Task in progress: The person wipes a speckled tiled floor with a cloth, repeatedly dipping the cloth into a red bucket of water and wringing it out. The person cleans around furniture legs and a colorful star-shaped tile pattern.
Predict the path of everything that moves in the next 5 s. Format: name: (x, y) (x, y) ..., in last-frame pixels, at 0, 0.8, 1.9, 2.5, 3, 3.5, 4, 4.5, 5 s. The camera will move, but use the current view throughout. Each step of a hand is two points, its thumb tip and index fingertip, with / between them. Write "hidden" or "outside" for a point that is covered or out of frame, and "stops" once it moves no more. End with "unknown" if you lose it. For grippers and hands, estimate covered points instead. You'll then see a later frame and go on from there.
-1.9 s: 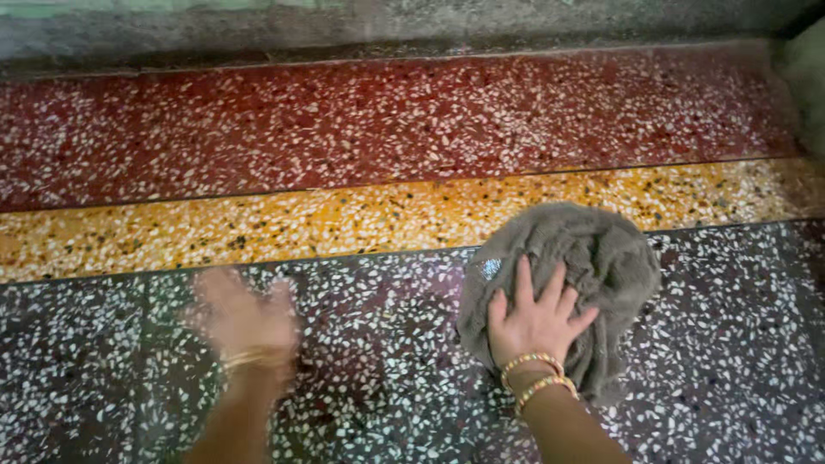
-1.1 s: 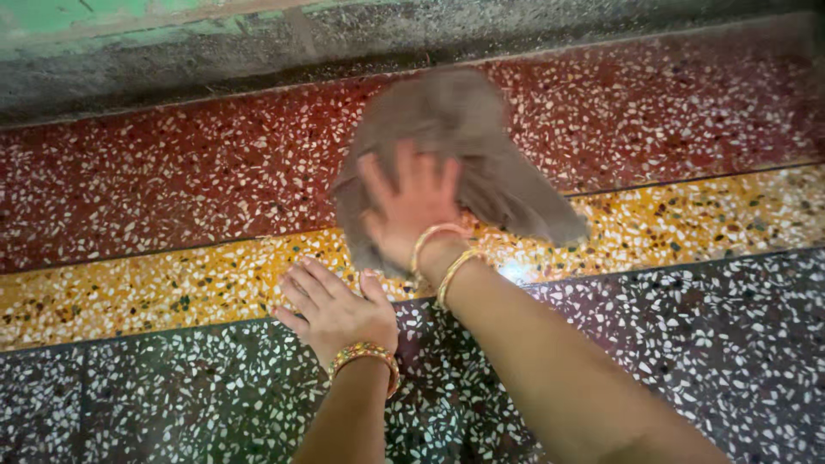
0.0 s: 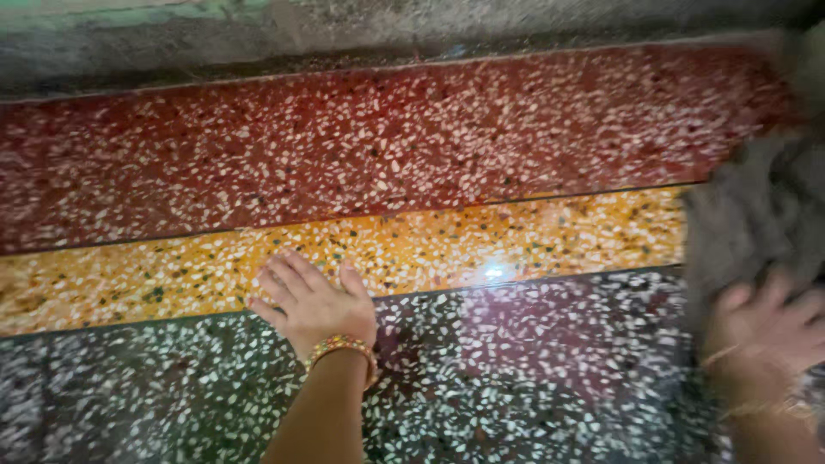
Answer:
gray-brown cleaning cloth: (758, 232) (507, 120) (467, 291) (534, 225) (413, 218) (718, 235) (623, 328) (441, 331) (439, 383)
left hand: (344, 264)/(281, 251) (345, 267)/(283, 252) (345, 267)/(283, 253) (349, 265)/(286, 251) (346, 270)/(284, 256) (345, 266)/(284, 253) (343, 264)/(283, 252) (350, 265)/(288, 255) outside
right hand: (736, 318)/(761, 313) (542, 168)/(546, 135) (435, 351)/(429, 311) (460, 202)/(506, 159) (398, 187)/(390, 154) (740, 209)/(742, 193) (570, 325)/(609, 289) (426, 371)/(437, 325) (428, 376)/(433, 333)

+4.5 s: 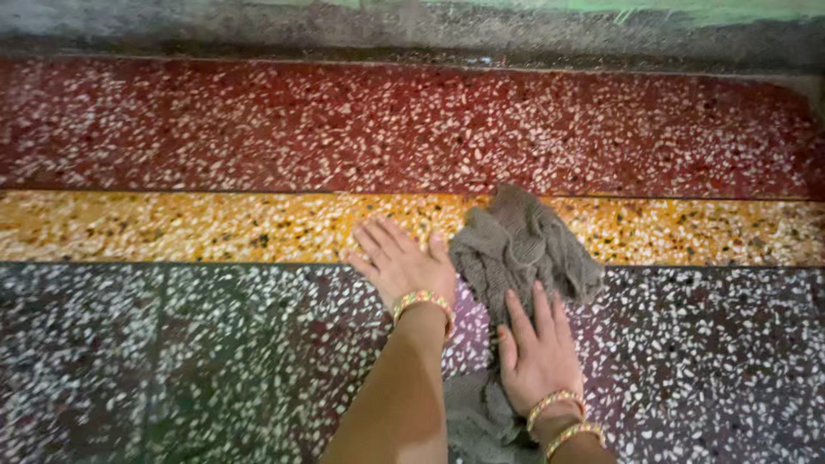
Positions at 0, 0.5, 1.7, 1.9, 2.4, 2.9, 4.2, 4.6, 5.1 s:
gray-brown cleaning cloth: (516, 296) (512, 340) (80, 336) (91, 320) (398, 156) (534, 299) (364, 453) outside outside
left hand: (434, 232)/(378, 218) (142, 422)/(74, 442) (134, 429)/(63, 452) (142, 426)/(68, 454) (138, 427)/(65, 454) (129, 430)/(60, 453) outside outside outside
right hand: (500, 330)/(512, 292) (503, 333)/(510, 297) (40, 405)/(26, 373) (42, 330)/(28, 302) (395, 134)/(399, 114) (524, 295)/(527, 283) (347, 439)/(350, 402) outside outside

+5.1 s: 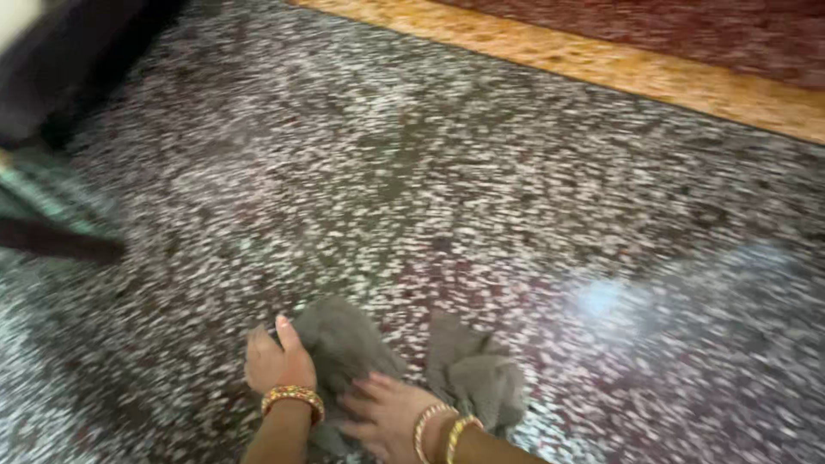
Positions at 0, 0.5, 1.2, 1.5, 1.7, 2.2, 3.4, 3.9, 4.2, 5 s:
gray-brown cleaning cloth: (393, 374) (777, 303) (561, 364) (552, 418) (721, 416) outside (711, 372) (720, 370) outside (733, 331)
left hand: (285, 318)/(268, 326) (473, 324)/(412, 277) (449, 303)/(410, 274) (452, 301)/(435, 284) (506, 326)/(500, 327) (570, 387)/(549, 375) (571, 339)/(541, 310) (614, 376)/(600, 333) (716, 353)/(699, 311) (614, 368)/(605, 342)
right hand: (366, 439)/(347, 416) (749, 310)/(765, 289) (486, 444)/(478, 386) (563, 457)/(538, 425) (731, 445)/(737, 405) outside outside (797, 355)/(788, 337) outside (722, 337)/(760, 312)

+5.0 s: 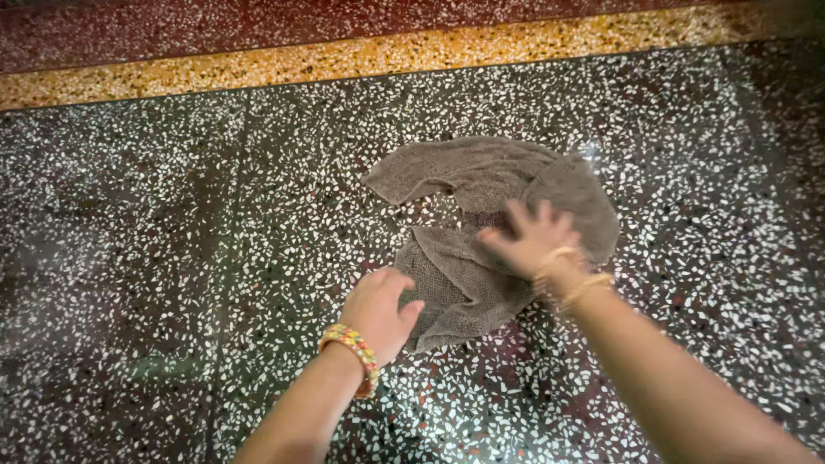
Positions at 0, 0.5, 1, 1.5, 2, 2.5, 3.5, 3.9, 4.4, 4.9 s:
gray-brown cleaning cloth: (496, 232) (399, 287) outside (636, 401) (583, 277) outside outside (633, 103) outside (800, 206)
left hand: (418, 307)/(408, 290) (408, 282)/(398, 268) (458, 285)/(445, 271) (463, 282)/(450, 270) (502, 271)/(484, 254) (584, 292)/(557, 268) (625, 229)/(529, 178) stops
right hand: (486, 241)/(510, 208) (412, 312)/(404, 283) (783, 385)/outside (549, 412)/(563, 373) (583, 316)/(596, 283) outside (750, 249)/(816, 235) (577, 149)/(576, 115) outside unknown

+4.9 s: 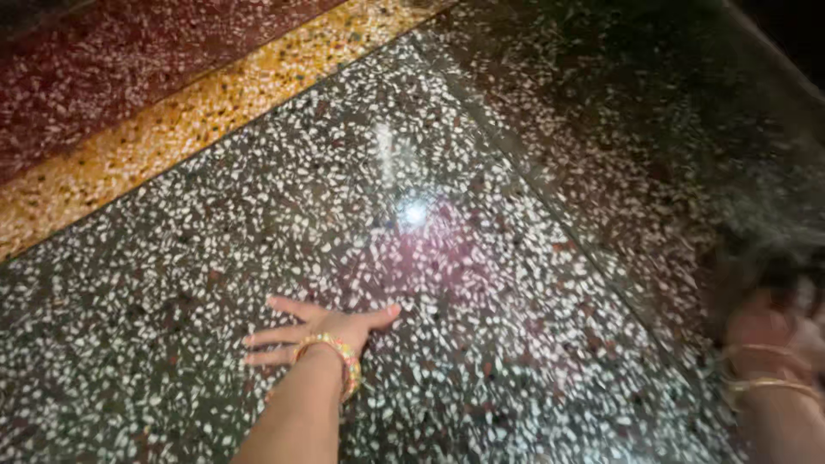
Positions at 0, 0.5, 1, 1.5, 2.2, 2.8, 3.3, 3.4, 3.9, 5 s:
gray-brown cleaning cloth: (547, 190) (508, 336) (682, 270) (697, 427) (595, 349) (593, 239) (375, 210) (315, 233) (301, 289) (313, 326)
left hand: (396, 295)/(257, 294) (358, 290)/(271, 289) (292, 363)/(261, 345) (327, 420)/(277, 377) (293, 378)/(201, 374) (323, 360)/(191, 365) (325, 364)/(191, 365) (324, 365)/(190, 362) (318, 366)/(190, 357) (183, 458)/outside

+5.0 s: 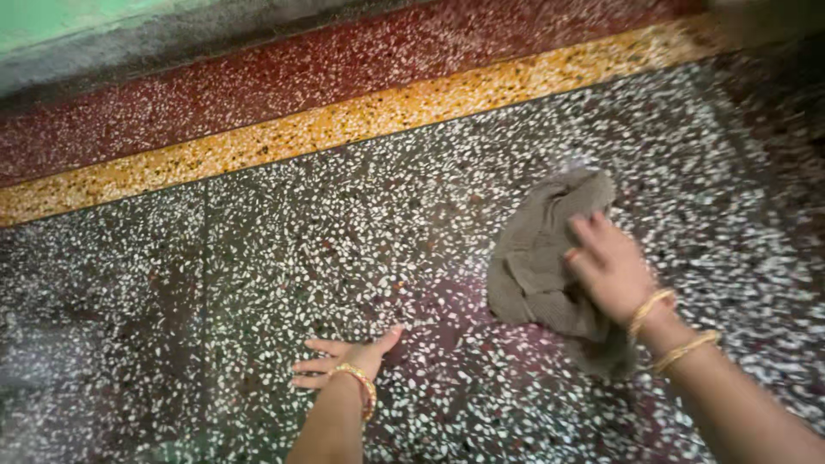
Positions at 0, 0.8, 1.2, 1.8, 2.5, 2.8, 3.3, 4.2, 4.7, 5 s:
gray-brown cleaning cloth: (557, 264) (363, 283) (643, 292) outside (700, 117) (533, 122) (654, 214) outside outside hidden
left hand: (398, 327)/(303, 347) (394, 346)/(301, 344) (392, 326)/(302, 344) (591, 242)/(509, 208) (613, 262)/(517, 202) (612, 261)/(516, 200) (605, 261)/(513, 200) (578, 252)/(507, 203) (518, 279)/(426, 239) (520, 283)/(426, 242)
right hand: (571, 253)/(578, 213) (368, 308)/(350, 274) (645, 309)/(651, 274) (812, 353)/outside (638, 157)/(662, 117) (575, 165)/(556, 153) outside outside outside unknown

